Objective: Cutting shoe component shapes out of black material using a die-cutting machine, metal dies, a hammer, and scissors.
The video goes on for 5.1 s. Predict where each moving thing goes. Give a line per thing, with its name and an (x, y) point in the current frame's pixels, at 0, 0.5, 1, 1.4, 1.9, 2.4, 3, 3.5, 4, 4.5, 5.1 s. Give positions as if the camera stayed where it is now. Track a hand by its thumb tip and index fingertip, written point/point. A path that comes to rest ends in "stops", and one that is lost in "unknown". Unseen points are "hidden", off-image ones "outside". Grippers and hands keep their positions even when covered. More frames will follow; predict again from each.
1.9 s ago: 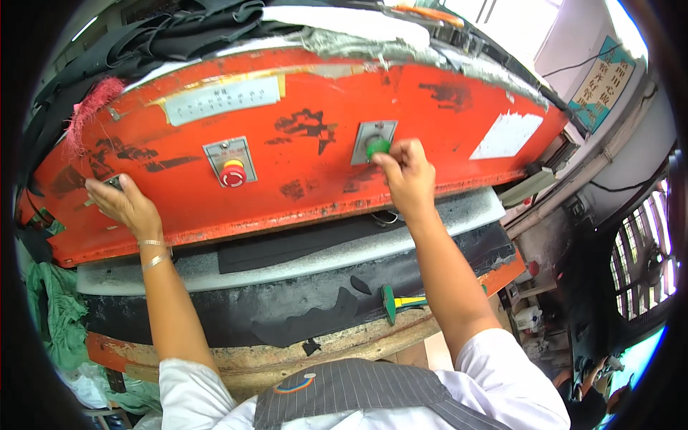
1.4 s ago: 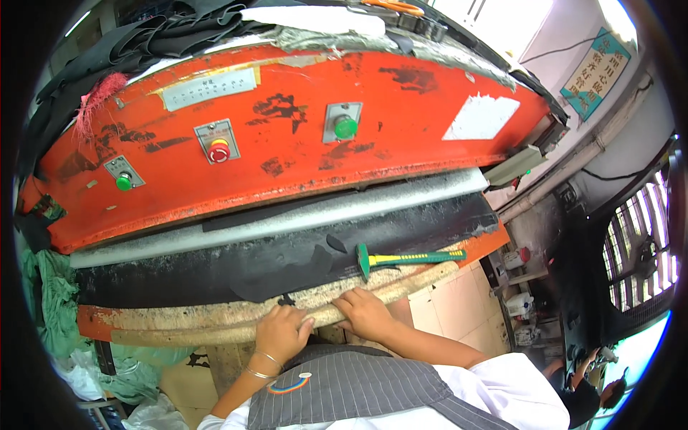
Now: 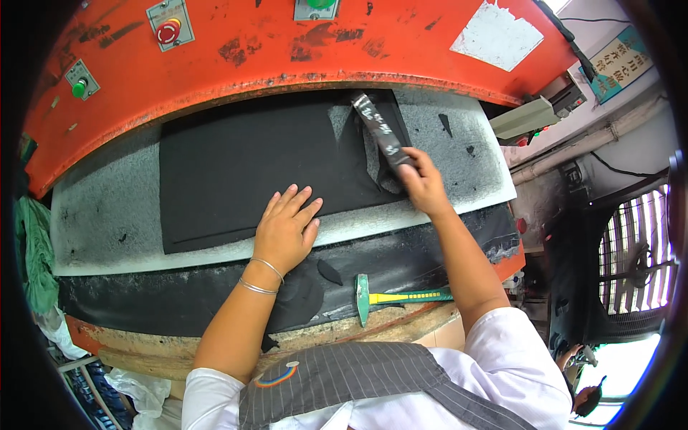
curved metal cutting die: (384, 134) (439, 171) (450, 166) stops
curved black cut piece: hidden (368, 137) (338, 111) (333, 110) (319, 113) (340, 126) (323, 127) (347, 145) (389, 158) (380, 155) (354, 169)
left hand: (315, 222)/(318, 203) (346, 153)/(335, 143) (342, 148)/(326, 152) (340, 149)/(325, 152) (339, 149)/(321, 154) (338, 159)/(335, 151) (341, 151)/(339, 147) (326, 148)/(332, 134) (328, 150)/(337, 137) stops
right hand: (401, 169)/(403, 151) (468, 212)/(472, 192) (410, 169)/(425, 153) (349, 139)/(358, 137) (350, 142)/(364, 138) (346, 163)/(354, 158) (365, 144)/(384, 132) (337, 167)/(341, 164) (378, 169)/(377, 160) (373, 163)/(365, 165) (365, 170)/(359, 168)

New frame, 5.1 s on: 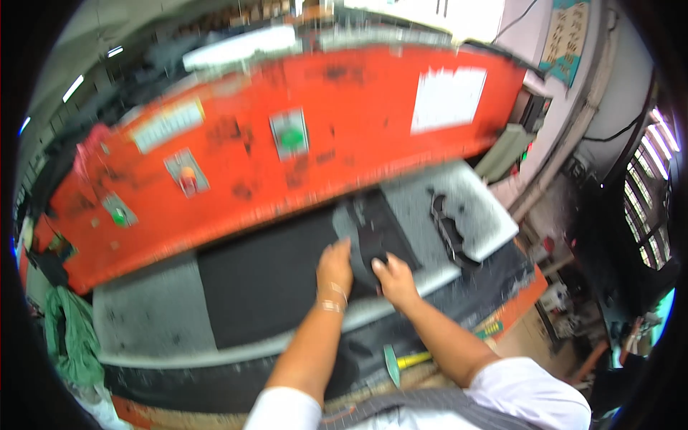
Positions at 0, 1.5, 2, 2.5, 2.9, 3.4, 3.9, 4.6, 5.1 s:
orange-handled scissors: hidden (380, 245) (385, 253) (406, 283) (388, 274) (385, 272) (390, 273) (386, 263) (389, 293)
curved black cut piece: (363, 263) (325, 257) (317, 259) (312, 270) (307, 272) (310, 274) (319, 265) (336, 280) (330, 289)
left hand: (343, 252)/(346, 240) (364, 264)/(362, 269) (353, 265)/(354, 269) (347, 266)/(349, 268) (346, 267)/(347, 268) (344, 270)/(346, 269) (329, 283)/(322, 284) (354, 269)/(333, 268) (336, 270)/(336, 284)
right hand: (373, 262)/(368, 261) (373, 263)/(386, 247) (384, 274)/(394, 258) (410, 285)/(427, 300) (386, 274)/(414, 292) (388, 272)/(411, 285) (393, 277)/(415, 282) (393, 265)/(415, 270) (402, 286)/(381, 317)

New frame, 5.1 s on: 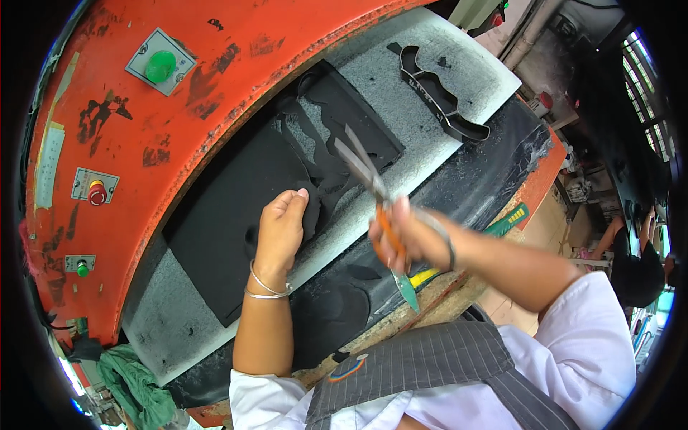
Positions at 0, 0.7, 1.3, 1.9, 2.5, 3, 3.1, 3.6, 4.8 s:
curved metal cutting die: (439, 97) (439, 97) (439, 97) (439, 97) (439, 97) (439, 97) (439, 97) (439, 97) (420, 71)
orange-handled scissors: (381, 199) (332, 222) (336, 216) (401, 264) (390, 217) stops
curved black cut piece: (305, 215) (291, 235) (294, 249) (267, 336) hidden hidden hidden hidden hidden
left hand: (303, 191)/(309, 208) (300, 196)/(306, 223) (307, 195)/(311, 219) (256, 330)/(240, 342) (376, 299)/(357, 289) (409, 287)/(388, 282) (417, 284)/(397, 279) (433, 279)/(411, 274) (434, 151)/(410, 138)
right hand: (393, 197)/(377, 240) (333, 235)/(333, 261) (338, 226)/(338, 253) (421, 279)/(417, 245) (495, 47)/(488, 34) outside outside outside (423, 135)/(412, 99)

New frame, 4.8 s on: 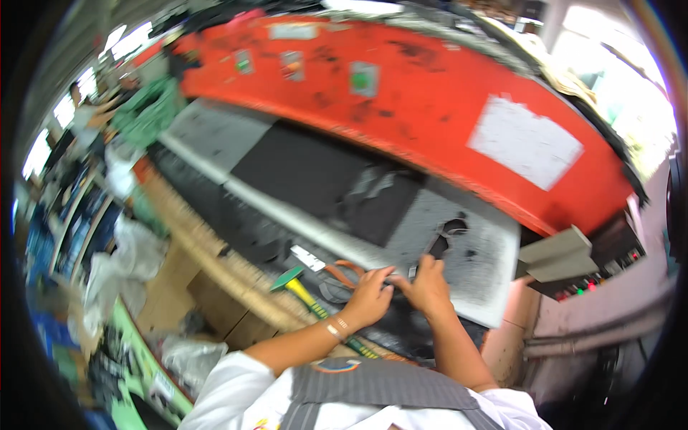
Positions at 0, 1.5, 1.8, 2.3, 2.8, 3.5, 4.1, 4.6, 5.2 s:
curved metal cutting die: (441, 245) (271, 166) (207, 177) (205, 212) (183, 204) (238, 231) (228, 160) (217, 162) (311, 176)
white wax block: (363, 6) (363, 6) (363, 6) (360, 6) outside (268, 159) (240, 216) hidden hidden
black material sheet: (326, 183) (326, 183) (326, 183) (326, 183) (326, 183) (326, 183) (326, 183) (326, 183) (340, 194)
curved black cut piece: hidden (228, 225) (226, 230) (223, 240) stops
left hand: (390, 289)/(392, 268) (233, 218)/(221, 202) (209, 175)/(214, 170) (199, 214)/(195, 205) (187, 204)/(184, 200) (236, 194)/(261, 202) (221, 168)/(244, 168) (218, 162)/(227, 161) (310, 193)/(312, 163)
right hand: (399, 276)/(425, 257) (254, 229)/(257, 192) (227, 228)/(217, 204) (354, 11)/(391, 13) outside (282, 154)/(289, 168) (248, 205)/(258, 220) outside (391, 222)/(420, 231)

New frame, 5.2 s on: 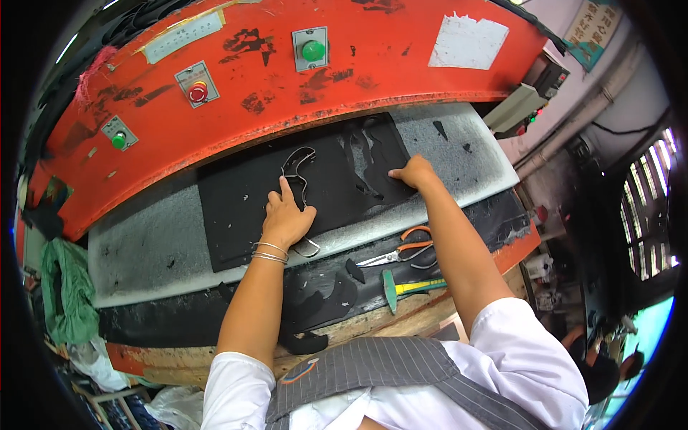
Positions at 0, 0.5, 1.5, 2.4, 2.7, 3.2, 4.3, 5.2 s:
curved metal cutting die: (297, 193) (293, 197) (331, 169) (339, 170) (338, 178) (355, 203) hidden (398, 249)
sliding press table with cutting board: (314, 256) (314, 256) (314, 256) (314, 256) (314, 256) (314, 256) (296, 272) (344, 341)
black material sheet: (306, 188) (320, 268) stops
left hand: (310, 209)/(279, 181) (309, 214)/(277, 181) (320, 200)/(313, 178) (336, 209)/(323, 181) (341, 205)/(328, 180) (172, 221)/(163, 210) (317, 360)/(310, 356) (351, 307)/(348, 290)
right hand: (392, 175)/(415, 164) (348, 185)/(359, 162) (354, 224)/(354, 196) (355, 225)/(354, 203) (357, 225)/(356, 202) (379, 209)/(397, 173) (370, 350)/(368, 335) (419, 273)/(425, 260)

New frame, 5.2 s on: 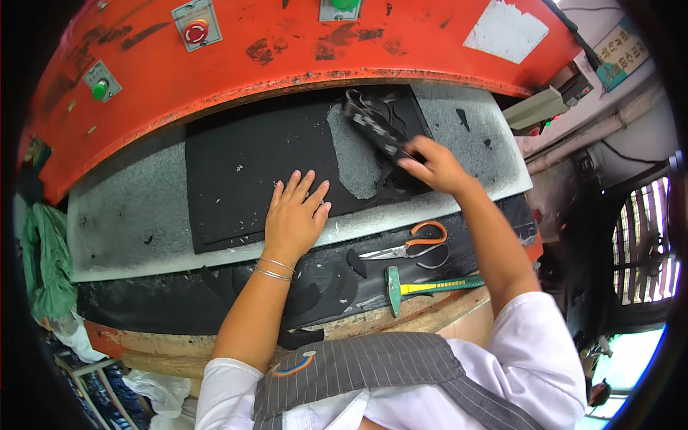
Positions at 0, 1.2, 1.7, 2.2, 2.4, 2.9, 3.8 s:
curved metal cutting die: (378, 129) (420, 140) (427, 155) stops
curved black cut piece: (292, 328) (292, 328) (292, 328) (292, 328) (292, 328) (224, 354) (265, 343)
curved black cut piece: hidden (280, 135) (294, 122) (274, 114) (207, 242) (241, 295) (231, 297)
left hand: (326, 206)/(325, 184) (306, 142)/(311, 158) (317, 141)/(296, 144) (302, 126)/(296, 131) (205, 214)/(214, 226) (198, 336)/(212, 320) (225, 308)/(232, 283)
right hand: (403, 165)/(410, 155) (398, 181)/(409, 176) (339, 147)/(332, 126) (327, 156)/(320, 138) (317, 184)/(315, 156) (283, 327)/(268, 285) (339, 207)/(371, 164)

